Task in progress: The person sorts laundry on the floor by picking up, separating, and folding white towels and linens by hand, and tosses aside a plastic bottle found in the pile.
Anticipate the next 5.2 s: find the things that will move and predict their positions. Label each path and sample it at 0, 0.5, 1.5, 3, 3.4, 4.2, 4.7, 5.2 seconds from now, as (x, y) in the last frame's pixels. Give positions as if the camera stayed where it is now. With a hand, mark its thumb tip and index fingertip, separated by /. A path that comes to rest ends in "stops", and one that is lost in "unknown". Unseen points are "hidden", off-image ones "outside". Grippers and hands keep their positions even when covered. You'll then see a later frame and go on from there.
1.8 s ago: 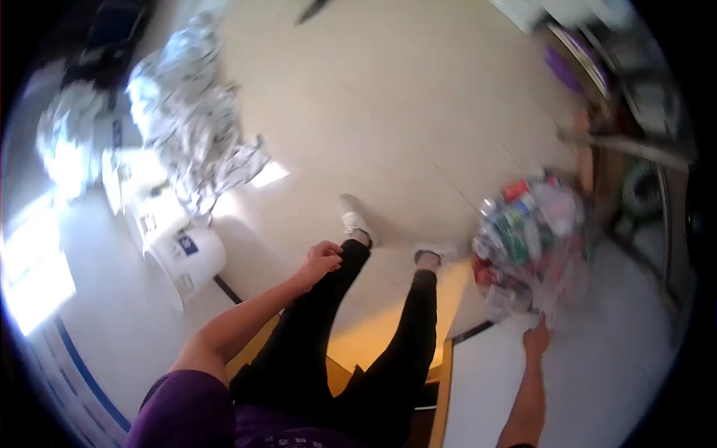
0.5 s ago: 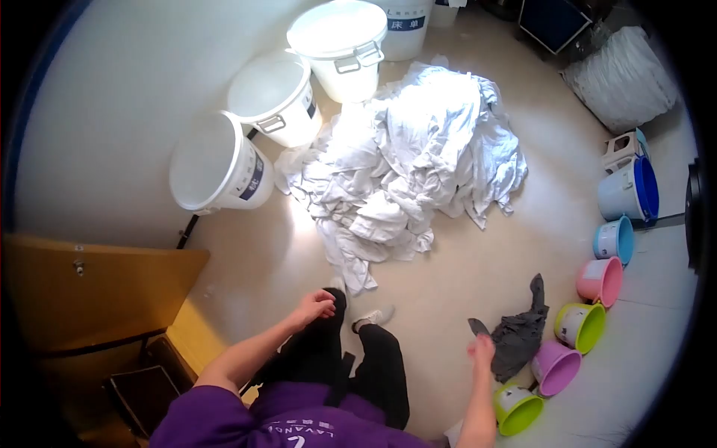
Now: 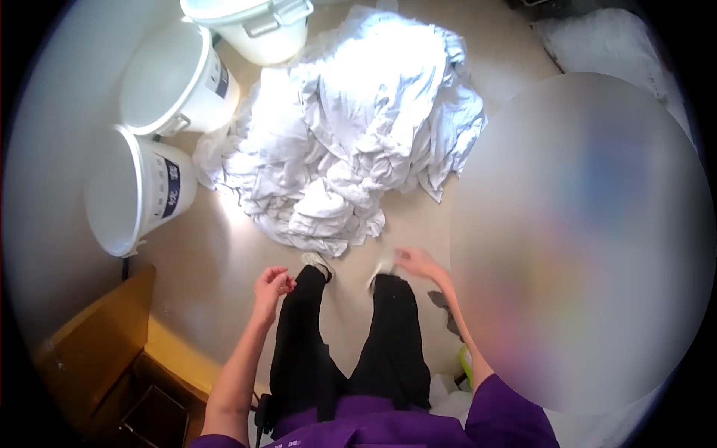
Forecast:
white towel: hidden (408, 121) (385, 219) (314, 301) (316, 303) (417, 283) (349, 290) (382, 283)
white towel: hidden hidden hidden hidden hidden hidden (430, 98) (493, 129)
left hand: (285, 276)/(286, 272) (355, 276)/(355, 275) (396, 239)/(394, 240) (268, 398)/(265, 382) (330, 316)/(308, 319) (412, 288)/(415, 283) (360, 353)/(363, 350) (393, 338)/(388, 325)
right hand: (399, 255)/(400, 245) (415, 108)/(411, 110) (442, 119)/(441, 107) (450, 148)/(454, 141) (453, 98)/(449, 96) (443, 318)/(442, 316) (427, 113)/(431, 117) (543, 163)/(530, 152)

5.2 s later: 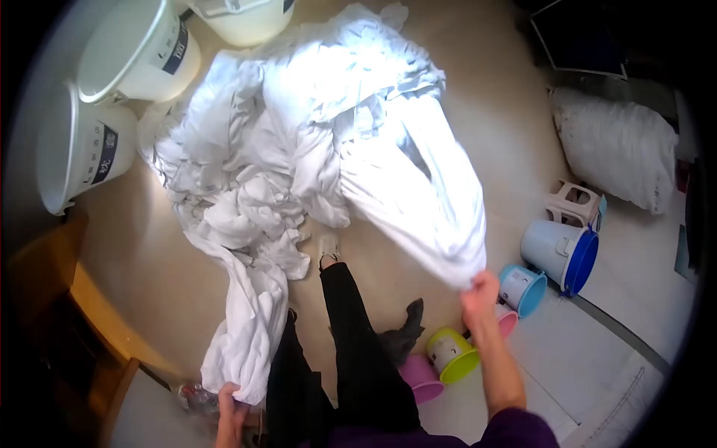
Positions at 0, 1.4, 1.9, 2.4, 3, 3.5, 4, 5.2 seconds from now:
white towel: hidden hidden hidden hidden (367, 227) (253, 341) (185, 346) (199, 372)

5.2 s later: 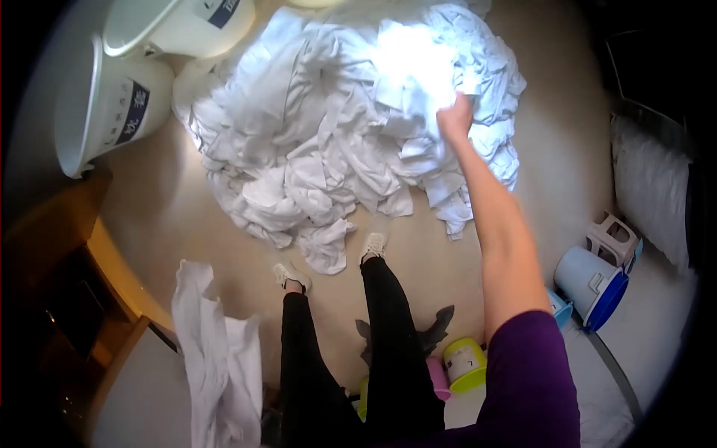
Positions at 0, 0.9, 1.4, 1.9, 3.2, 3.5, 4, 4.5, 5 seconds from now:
white towel: (218, 364) (235, 341) (267, 336) (252, 330) (231, 424) (170, 391) hidden (56, 110) (82, 156)
long white towel: hidden (375, 184) (380, 165) (375, 256) outside outside hidden hidden hidden
left hand: outside (214, 405)/(220, 394) (244, 392)/(251, 384) (228, 399)/(225, 387) outside outside unknown
right hand: (444, 108)/(453, 90) (394, 235)/(398, 220) (406, 245)/(406, 244) (386, 436)/(387, 439) outside outside unknown

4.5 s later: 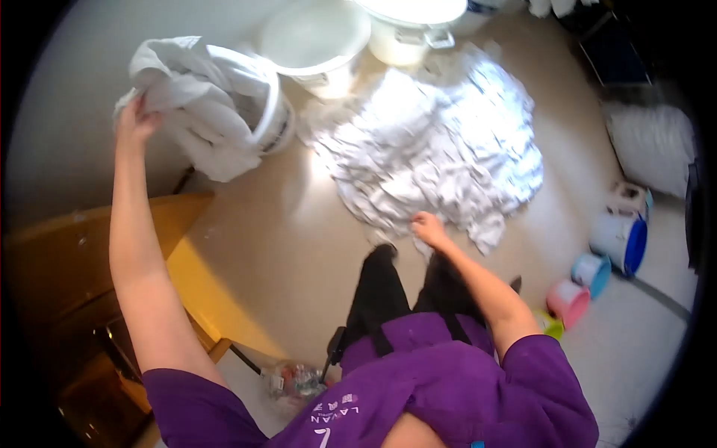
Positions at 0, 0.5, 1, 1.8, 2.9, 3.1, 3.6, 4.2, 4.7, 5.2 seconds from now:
white towel: (196, 106) (219, 156) stops
small white cloth: hidden hidden (419, 144) (517, 245) hidden hidden hidden hidden hidden hidden
white hand towel: hidden hidden hidden hidden (430, 263) (365, 290) (315, 251) (323, 226) (331, 233) (338, 243)
left hand: (135, 95)/(141, 93) (390, 195)/(375, 182) (416, 137)/(412, 136) (499, 255)/(500, 252) (392, 311)/(393, 304) (351, 383)/(342, 367) (342, 290)/(325, 275) (338, 236)/(329, 226) (335, 251)/(328, 246) (348, 270)/(348, 268)
right hand: (415, 227)/(413, 222) (471, 241)/(471, 242) (480, 153)/(499, 158) (524, 204)/(522, 199) (431, 251)/(427, 248) (380, 280)/(365, 270) (379, 151)/(387, 138) (417, 273)/(420, 268) (359, 180)/(358, 178) (354, 145)/(365, 134)

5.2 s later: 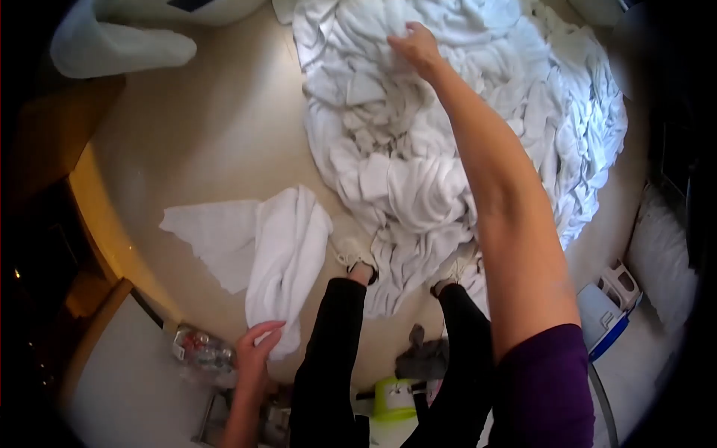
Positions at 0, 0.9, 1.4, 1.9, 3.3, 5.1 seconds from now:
white hand towel: (269, 255) (277, 319) (399, 357) hidden hidden hidden
large white towel: (420, 39) (506, 325) (408, 320) (295, 297) (239, 285) (118, 322)
left hand: (276, 335)/(278, 325) (316, 385)/(319, 375) (517, 369)/(492, 355) outside (182, 358)/(200, 348) unknown
right hand: (385, 40)/(414, 32) (496, 441)/(500, 438) outside unknown

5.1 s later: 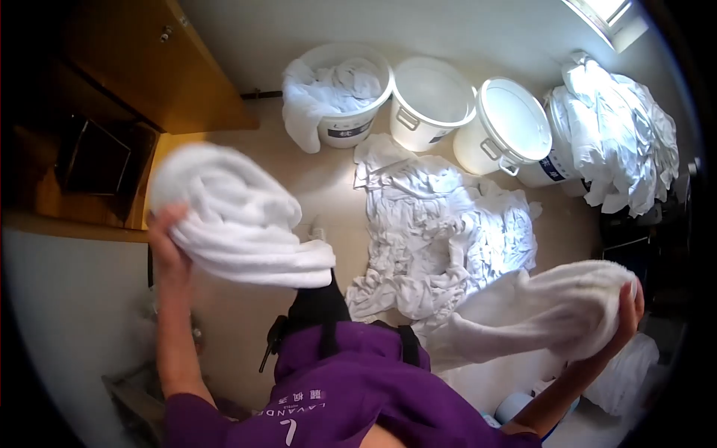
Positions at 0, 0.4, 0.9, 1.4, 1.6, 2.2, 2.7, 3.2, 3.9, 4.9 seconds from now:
large white towel: (235, 218) (280, 78) (337, 85) stops
stained off-white towel: (538, 314) (521, 201) (575, 242) (440, 38) outside hidden hidden hidden hidden hidden
white towel: hidden hidden hidden hidden hidden hidden (381, 196) (397, 190) (289, 209) (291, 202)
white linen piece: hidden hidden hidden hidden hidden hidden (392, 233) (394, 271) (394, 269) (386, 220)
crumpled white towel: hidden hidden hidden hidden hidden hidden hidden hidden (390, 162) (359, 168)
left hand: (173, 210)/(174, 201) outside (447, 222)/(461, 210) outside unknown
right hand: (623, 295)/(631, 278) (666, 198)/(654, 195) unknown

